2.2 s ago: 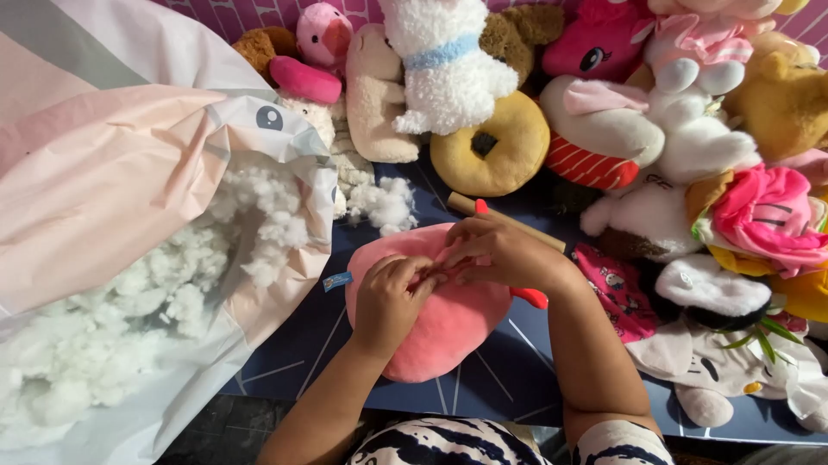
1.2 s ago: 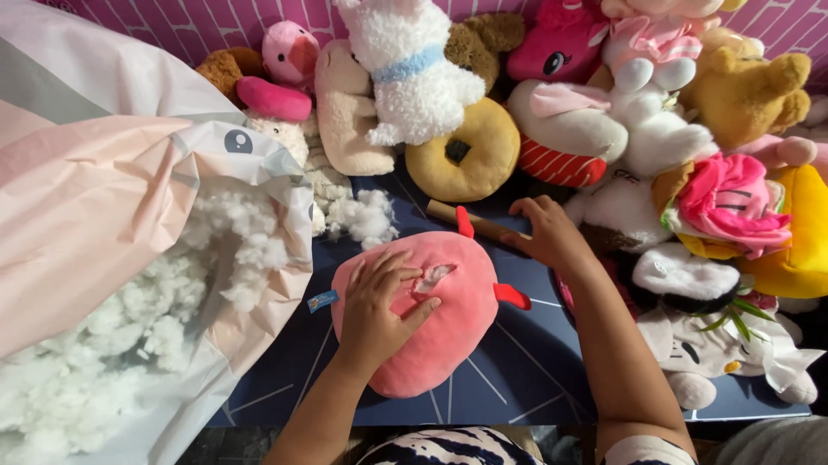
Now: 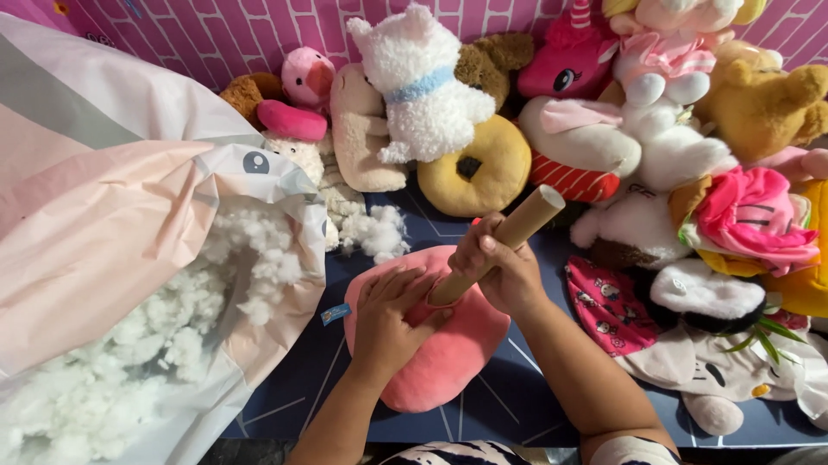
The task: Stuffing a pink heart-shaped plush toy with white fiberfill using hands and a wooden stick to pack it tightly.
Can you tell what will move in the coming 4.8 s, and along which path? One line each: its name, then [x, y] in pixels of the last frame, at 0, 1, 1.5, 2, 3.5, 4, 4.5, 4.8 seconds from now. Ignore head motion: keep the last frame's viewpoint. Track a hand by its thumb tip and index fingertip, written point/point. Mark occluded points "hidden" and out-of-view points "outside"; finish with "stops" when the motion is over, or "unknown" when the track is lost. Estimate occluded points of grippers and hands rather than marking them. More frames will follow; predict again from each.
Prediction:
wooden stick: [495, 248] [472, 288] [520, 311] [554, 311] [617, 355] [495, 272] [532, 305] [477, 288]
right hand: [486, 242]/[486, 246] [498, 284]/[517, 283] [536, 320]/[563, 324] [590, 322]/[644, 323] [730, 408]/[722, 414] [514, 245]/[524, 256] [600, 298]/[573, 306] [478, 270]/[499, 274]

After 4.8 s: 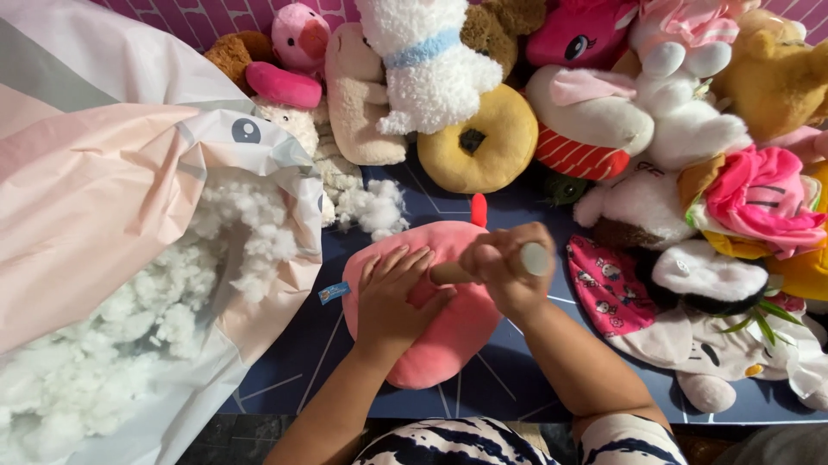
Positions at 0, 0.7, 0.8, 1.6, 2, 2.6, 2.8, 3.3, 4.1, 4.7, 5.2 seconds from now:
wooden stick: [484, 267] [499, 252] [525, 260] [575, 271] [484, 252] [485, 258] [547, 276] [516, 259] [549, 233] [554, 243] [554, 243]
left hand: [453, 293]/[433, 252] [456, 290]/[436, 253] [456, 292]/[436, 255] [454, 290]/[435, 254] [453, 289]/[434, 254] [448, 289]/[431, 256] [451, 289]/[434, 255] [450, 288]/[434, 254] [443, 283]/[441, 276] [337, 273]/[326, 257] [195, 318]/[115, 294]
right hand: [483, 248]/[505, 253] [491, 235]/[511, 239] [528, 241]/[558, 248] [634, 258]/[668, 260] [477, 231]/[493, 238] [484, 238]/[506, 241] [573, 263]/[603, 270] [527, 233]/[553, 242] [487, 224]/[480, 188] [513, 221]/[506, 199] [542, 225]/[537, 209]

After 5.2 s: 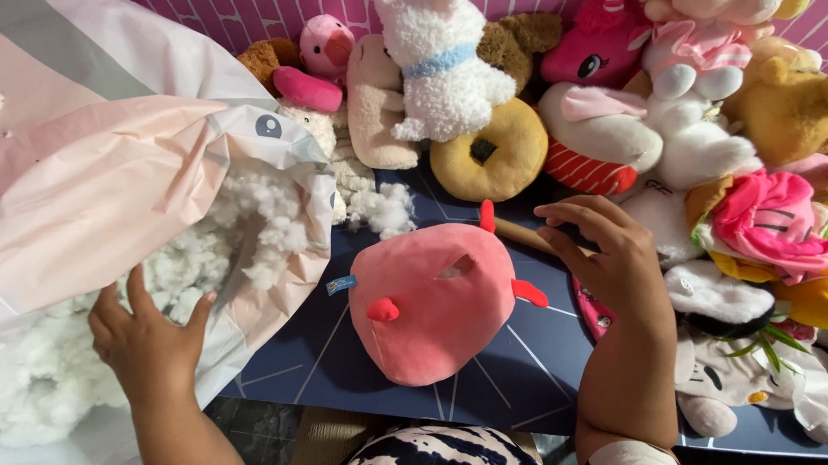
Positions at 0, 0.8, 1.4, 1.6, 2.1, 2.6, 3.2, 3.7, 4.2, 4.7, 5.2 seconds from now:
large clump of white fiberfill: hidden hidden hidden [199, 247] [190, 262] [191, 283] [318, 257] [426, 177] [408, 185] [396, 194] [411, 202]
tuft of white fiberfill: hidden hidden hidden hidden hidden hidden hidden hidden [533, 208] [556, 211] [574, 203]
left hand: [209, 297]/[139, 268] [208, 294]/[189, 283] [235, 270]/[203, 235] [228, 267]/[211, 242] [189, 280]/[187, 260] [212, 309]/[198, 301] [328, 297]/[313, 293] [428, 220]/[432, 200] [398, 203]/[404, 169] [466, 252]/[476, 208] [390, 208]/[387, 205]
right hand: [542, 227]/[539, 211] [541, 233]/[537, 218] [565, 233]/[562, 218] [569, 231]/[565, 218] [564, 234]/[563, 222] [561, 236]/[560, 223] [516, 228]/[516, 204] [450, 224]/[457, 182] [506, 204]/[518, 185] [535, 205]/[587, 177] [560, 202]/[609, 178]

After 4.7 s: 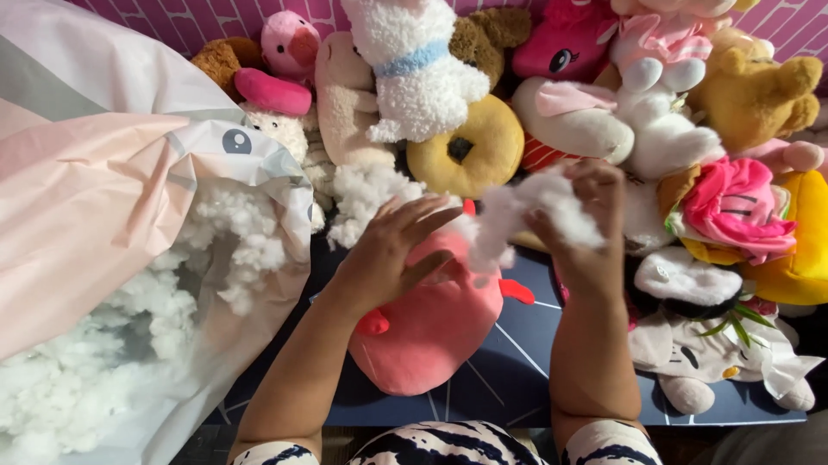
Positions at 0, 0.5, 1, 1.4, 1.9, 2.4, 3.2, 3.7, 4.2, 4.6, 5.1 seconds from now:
tuft of white fiberfill: [543, 211] [559, 201] [456, 268] [446, 267] [438, 267] [429, 266] [431, 274] [430, 273] hidden hidden hidden
left hand: [454, 255]/[461, 211] [369, 212]/[367, 209] [436, 277]/[438, 233] [426, 275]/[429, 232] [415, 304]/[427, 236] [426, 305]/[425, 229] [426, 305]/[428, 230] [424, 304]/[423, 232] [426, 306]/[426, 232] [425, 297]/[423, 230] [423, 301]/[426, 237]
right hand: [522, 206]/[572, 175] [546, 201]/[592, 175] [462, 267]/[445, 244] [458, 290]/[433, 267] [421, 283]/[402, 277] [452, 279]/[443, 278] [435, 292]/[431, 289] [428, 272]/[418, 261] [446, 284]/[423, 286] [443, 270]/[423, 270] [438, 277]/[424, 278]

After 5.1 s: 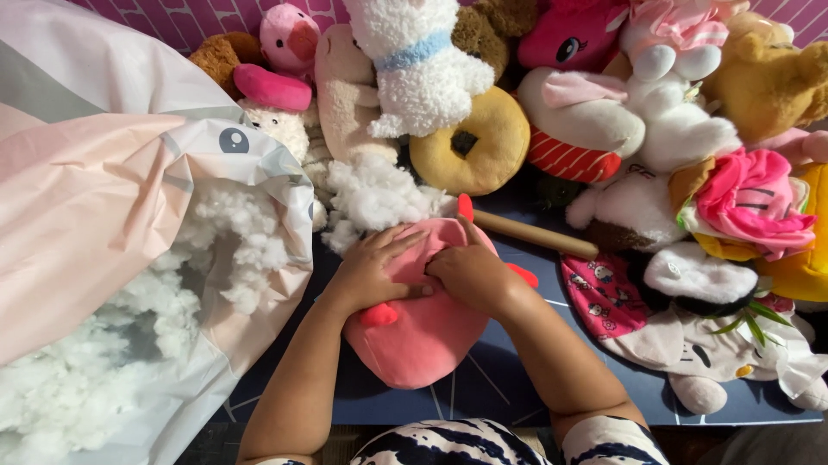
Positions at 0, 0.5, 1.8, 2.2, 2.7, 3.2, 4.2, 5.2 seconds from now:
wooden stick: [534, 234] [525, 229] [504, 260] [464, 254] [512, 279] [516, 254] [481, 248] [526, 196]
left hand: [426, 299]/[429, 233] [430, 294]/[432, 237] [434, 295]/[437, 248] [434, 290]/[438, 250] [437, 293]/[441, 251] [438, 290]/[441, 246] [435, 284]/[438, 245] [374, 221]/[369, 217]
right hand: [442, 273]/[428, 275] [496, 231]/[496, 200] [625, 275]/[607, 286] [449, 258]/[468, 268] [522, 282]/[527, 296] [527, 241]/[532, 263] [463, 233]/[477, 246] [534, 207]/[539, 186]

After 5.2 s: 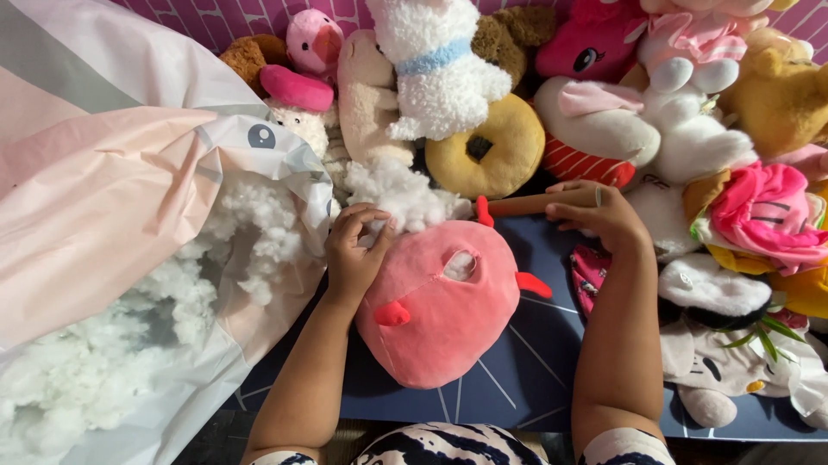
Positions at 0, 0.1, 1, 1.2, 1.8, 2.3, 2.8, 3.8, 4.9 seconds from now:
wooden stick: [541, 203] [540, 207] [523, 231] [523, 231] [523, 231] [523, 231] [523, 231] [599, 206] [545, 262]
small wad of white fiberfill: hidden hidden [435, 227] [469, 231] [467, 251] [443, 270] [447, 270] [456, 269] hidden
left hand: [390, 220]/[386, 216] [385, 222]/[382, 218] [392, 244]/[376, 242] [386, 233]/[379, 234] [437, 261]/[432, 232] [450, 306]/[451, 244] [445, 304]/[449, 245] [459, 300]/[456, 254] [459, 299]/[446, 260]
right hand: [547, 214]/[554, 194] [549, 222]/[552, 198] [430, 252]/[440, 209] [446, 239]/[447, 231] [460, 266]/[467, 241] [454, 296]/[439, 291] [421, 320]/[429, 294] [588, 184]/[594, 205] [508, 263]/[526, 275]

